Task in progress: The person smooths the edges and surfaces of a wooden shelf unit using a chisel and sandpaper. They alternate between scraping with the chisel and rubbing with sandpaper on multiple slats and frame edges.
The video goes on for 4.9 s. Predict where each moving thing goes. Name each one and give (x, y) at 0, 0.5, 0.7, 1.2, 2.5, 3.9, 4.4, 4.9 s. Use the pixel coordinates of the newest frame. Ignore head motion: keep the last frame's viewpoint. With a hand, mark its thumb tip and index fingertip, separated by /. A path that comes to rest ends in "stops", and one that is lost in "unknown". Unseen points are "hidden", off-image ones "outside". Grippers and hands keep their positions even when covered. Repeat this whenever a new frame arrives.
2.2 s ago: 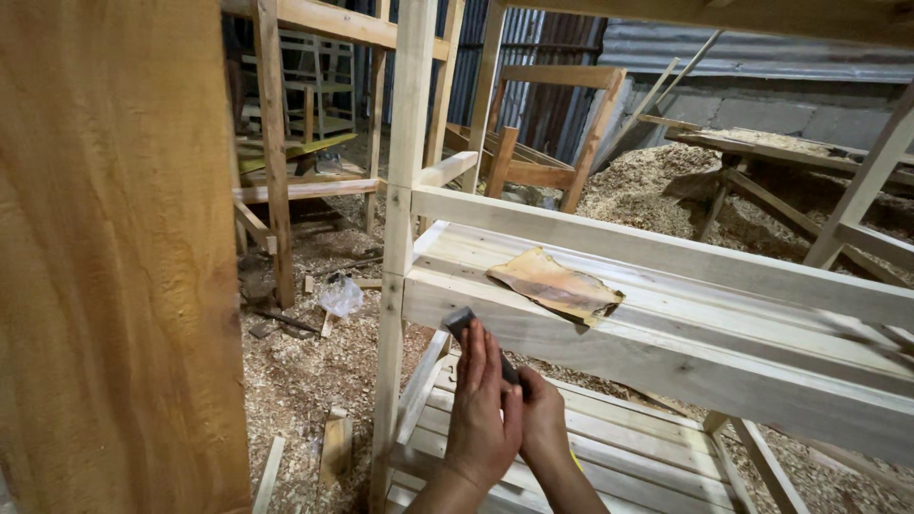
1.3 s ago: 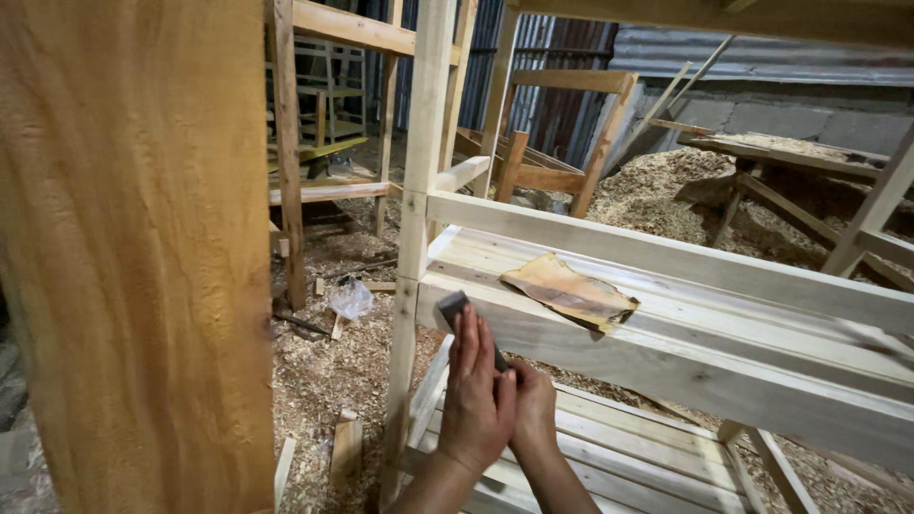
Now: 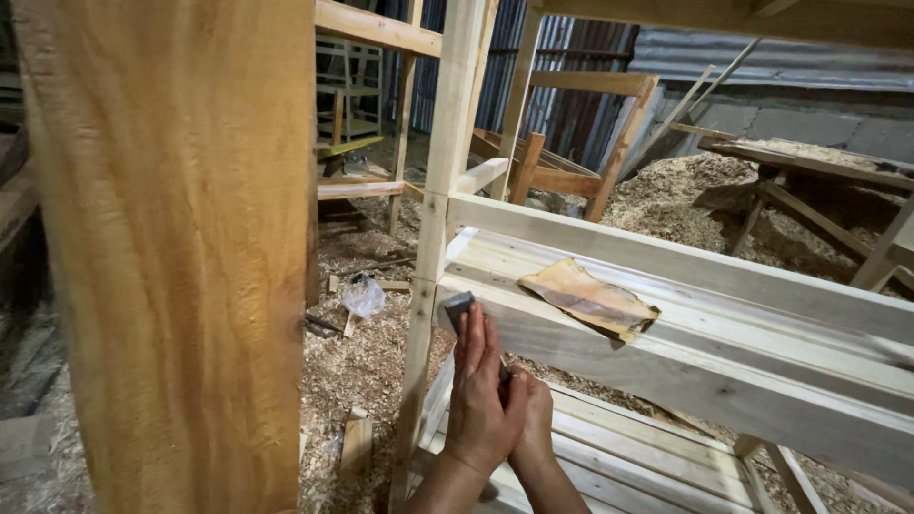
steel chisel blade with yellow handle: (504, 373) (509, 380) (516, 369) (538, 352) (519, 341) (521, 348) (508, 341) (516, 362)
left hand: (520, 369)/(485, 312) (525, 373)/(491, 320) (532, 368)/(497, 315) (536, 362)/(506, 310) (513, 350)/(485, 301) (518, 365)/(489, 309) (507, 353)/(478, 302) (515, 382)/(481, 327)
right hand: (506, 369)/(494, 381) (515, 379)/(496, 385) (527, 374)/(528, 370) (542, 366)/(541, 332) (523, 350)/(518, 328) (526, 362)/(519, 327) (514, 353)/(510, 318) (522, 375)/(517, 343)

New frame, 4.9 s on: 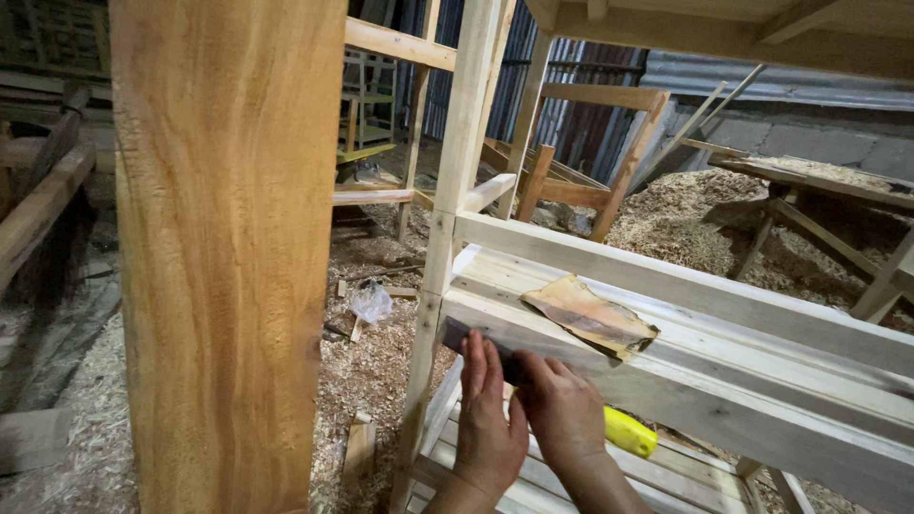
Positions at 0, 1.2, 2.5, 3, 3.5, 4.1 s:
left hand: (516, 394)/(485, 338) (516, 407)/(491, 350) (505, 408)/(480, 348) (505, 405)/(480, 349) (500, 400)/(476, 341) (493, 382)/(476, 336)
right hand: (524, 387)/(520, 355) (526, 397)/(534, 372) (513, 393)/(517, 376) (512, 395)/(517, 381) (510, 386)/(513, 373) (502, 376)/(508, 369)

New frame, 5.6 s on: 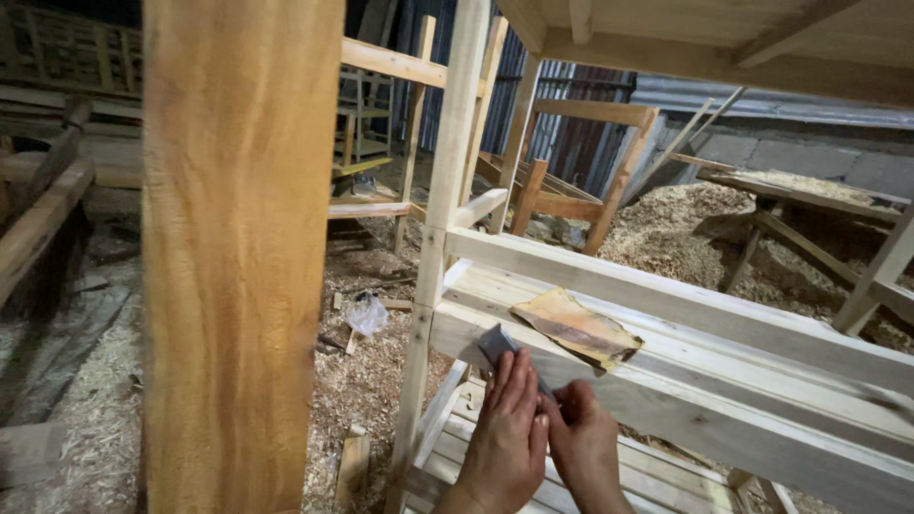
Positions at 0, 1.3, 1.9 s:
steel chisel blade with yellow handle: (547, 393) (555, 411) (596, 434)
left hand: (542, 416)/(528, 368) (533, 422)/(543, 376) (569, 452)/(580, 397)
right hand: (540, 393)/(554, 398) (538, 421)/(558, 395) (575, 440)/(589, 394)

